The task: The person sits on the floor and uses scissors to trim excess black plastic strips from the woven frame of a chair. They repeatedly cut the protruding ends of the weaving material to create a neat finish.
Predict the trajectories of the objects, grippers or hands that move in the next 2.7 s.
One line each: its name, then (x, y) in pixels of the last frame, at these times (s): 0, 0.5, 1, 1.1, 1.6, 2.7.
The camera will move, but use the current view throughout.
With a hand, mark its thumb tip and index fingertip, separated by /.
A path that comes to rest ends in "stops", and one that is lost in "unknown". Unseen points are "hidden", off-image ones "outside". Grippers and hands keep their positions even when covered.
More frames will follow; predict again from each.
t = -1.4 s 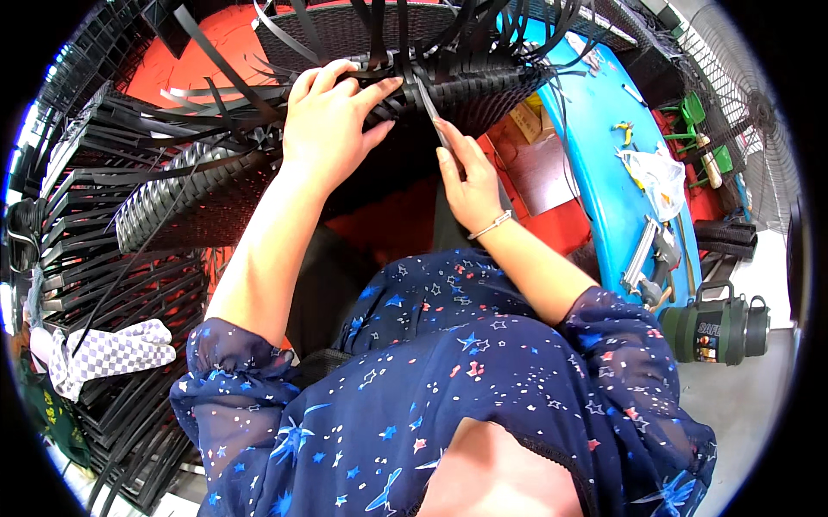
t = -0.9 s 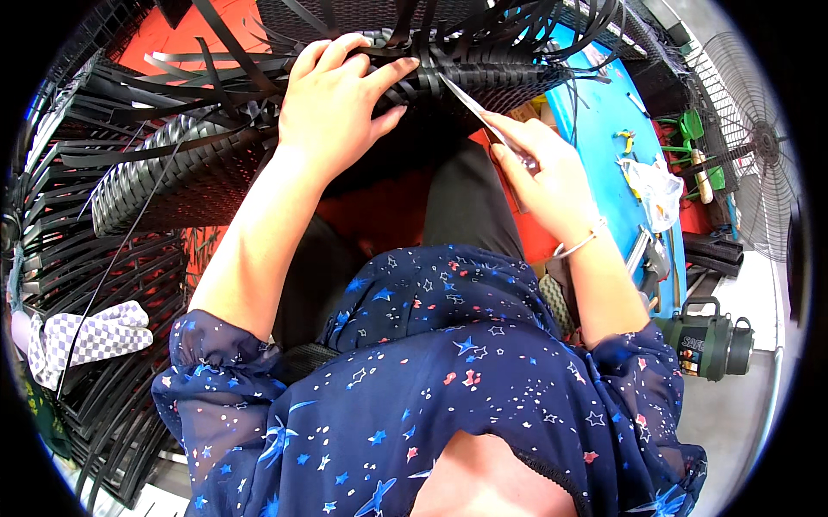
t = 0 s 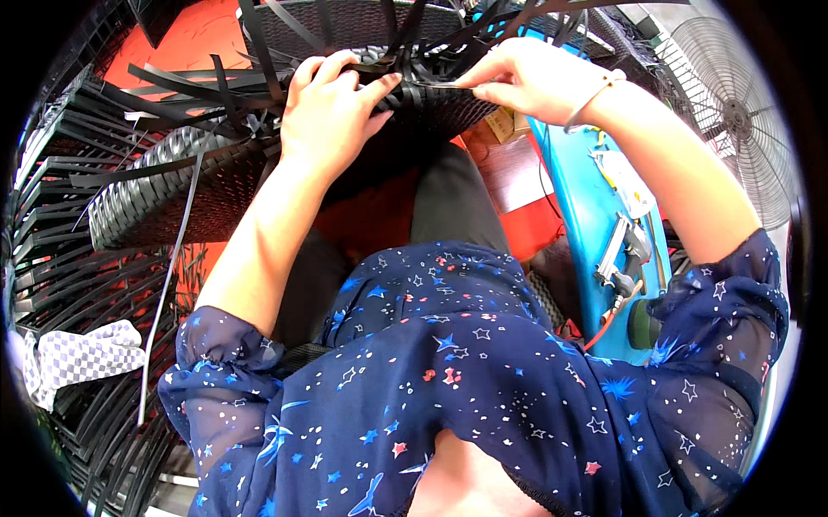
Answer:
metal scissors-like blade tool: (455, 85) (455, 92) (459, 94) (458, 94) (461, 93) (425, 107)
left hand: (379, 110)/(393, 75) (380, 117)/(394, 84) (382, 115)/(398, 80) (382, 116)/(399, 80) (384, 115)/(400, 82) (364, 116)/(375, 83)
right hand: (475, 93)/(461, 83) (479, 102)/(464, 94) (485, 103)/(464, 95) (486, 102)/(465, 94) (482, 101)/(463, 94) (433, 122)/(422, 112)

